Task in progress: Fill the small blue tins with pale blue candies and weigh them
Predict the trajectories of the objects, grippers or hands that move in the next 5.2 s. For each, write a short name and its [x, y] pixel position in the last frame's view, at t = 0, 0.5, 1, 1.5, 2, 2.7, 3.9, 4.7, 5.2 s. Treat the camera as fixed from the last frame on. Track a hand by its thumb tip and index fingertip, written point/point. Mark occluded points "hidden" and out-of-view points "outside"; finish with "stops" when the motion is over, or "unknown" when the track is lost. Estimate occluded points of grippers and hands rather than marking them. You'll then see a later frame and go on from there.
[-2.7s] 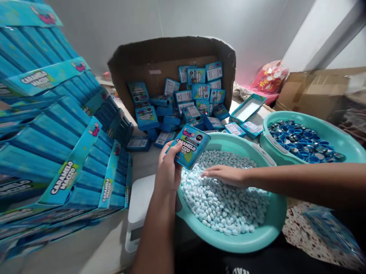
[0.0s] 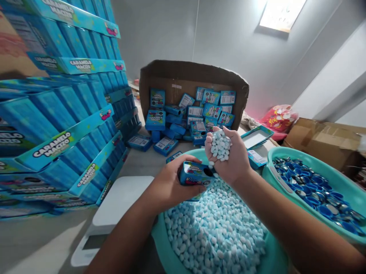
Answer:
small blue candy tin: [198, 175] [199, 176] [197, 175] [195, 174] [189, 166] [188, 164] [182, 162] [185, 164] [185, 164]
handful of pale blue candies: [220, 145] [220, 151] [218, 151] [206, 169] hidden hidden hidden hidden hidden
left hand: [204, 189]/[199, 163] [208, 190]/[203, 168] [205, 186]/[201, 166] [205, 184]/[199, 164] [200, 174]/[189, 156] [200, 172]/[187, 156] [195, 167]/[179, 151] [197, 170]/[183, 154] [197, 169]/[183, 153]
right hand: [223, 128]/[217, 128] [224, 128]/[214, 134] [219, 130]/[205, 137] [210, 137]/[209, 151] [193, 162]/[189, 157] [200, 159]/[198, 159] [196, 235]/[182, 192] [207, 254]/[187, 217] [204, 195]/[198, 186]

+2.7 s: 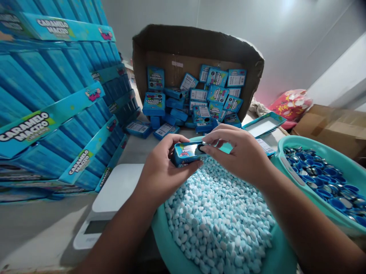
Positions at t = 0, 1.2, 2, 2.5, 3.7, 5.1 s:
small blue candy tin: [190, 153] [184, 150] [187, 152] [187, 153] [205, 172] [202, 169]
handful of pale blue candies: hidden hidden hidden [206, 172] [221, 142] [222, 150]
left hand: [203, 162]/[189, 144] [198, 156]/[180, 138] [201, 160]/[185, 141] [200, 159]/[184, 141] [212, 184]/[201, 164] [212, 181]/[199, 161]
right hand: [204, 147]/[202, 147] [198, 227]/[184, 182] [209, 247]/[188, 206] [207, 185]/[200, 175] [215, 122]/[219, 126] [216, 127]/[221, 131]

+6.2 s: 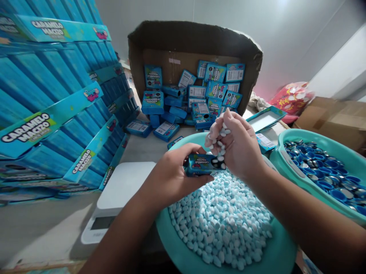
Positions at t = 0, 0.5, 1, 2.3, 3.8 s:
small blue candy tin: [203, 164] [202, 163] [201, 162] [198, 161] [192, 158]
left hand: [214, 178]/[207, 155] [213, 176]/[206, 154] [212, 172]/[203, 152] [210, 170]/[201, 153] [204, 164]/[192, 147]
right hand: [226, 109]/[219, 127] [233, 106]/[217, 129] [237, 112]/[216, 133] [207, 140]/[200, 149] [201, 145]/[204, 152]

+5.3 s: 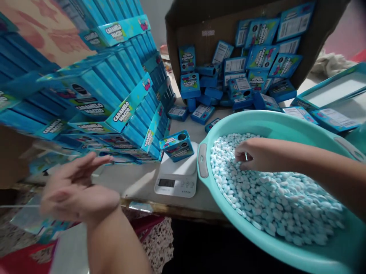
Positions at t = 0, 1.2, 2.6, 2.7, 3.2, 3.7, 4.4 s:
small blue candy tin: [177, 146] [177, 146] [177, 146] [177, 146] [177, 146] [192, 138] [23, 92]
left hand: [60, 177]/[113, 154] [153, 160]/[161, 164] [149, 161]/[156, 161] [149, 161]/[157, 161] [151, 163]/[157, 163] [201, 127]/[191, 130] [56, 102]/[21, 62]
right hand: [243, 165]/[242, 165] [227, 130]/[227, 130] [228, 149]/[218, 145] [229, 166]/[219, 158] [233, 169]/[234, 168] [233, 170]/[232, 165] [233, 175]/[227, 166]

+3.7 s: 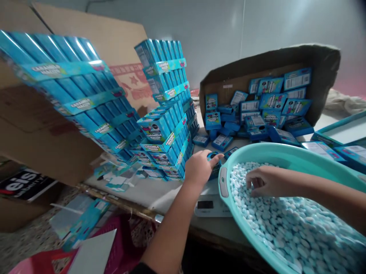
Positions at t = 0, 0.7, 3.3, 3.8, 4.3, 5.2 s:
small blue candy tin: [214, 162] [145, 131] [155, 116] stops
bunch of round blue caps: hidden hidden outside outside [306, 163] [312, 159]
left hand: [223, 154]/[214, 155] [155, 136]/[146, 119] unknown
right hand: [252, 196]/[251, 192] [253, 200]/[247, 191] outside unknown

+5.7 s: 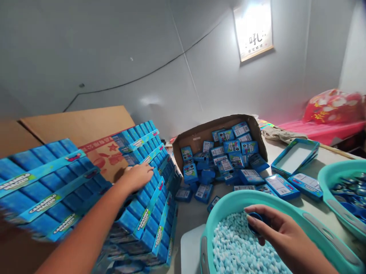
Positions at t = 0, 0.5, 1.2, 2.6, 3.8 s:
bunch of round blue caps: [255, 222] [263, 228] [262, 215] hidden [261, 215]
left hand: [154, 171]/[156, 171] [266, 240]/[269, 235] [143, 172]/[142, 172] [267, 236]/[263, 238] [146, 185]/[145, 183]
right hand: [246, 217]/[244, 215] [249, 217]/[247, 216] [253, 210]/[254, 212] [253, 212]/[248, 224] [258, 206]/[251, 215]

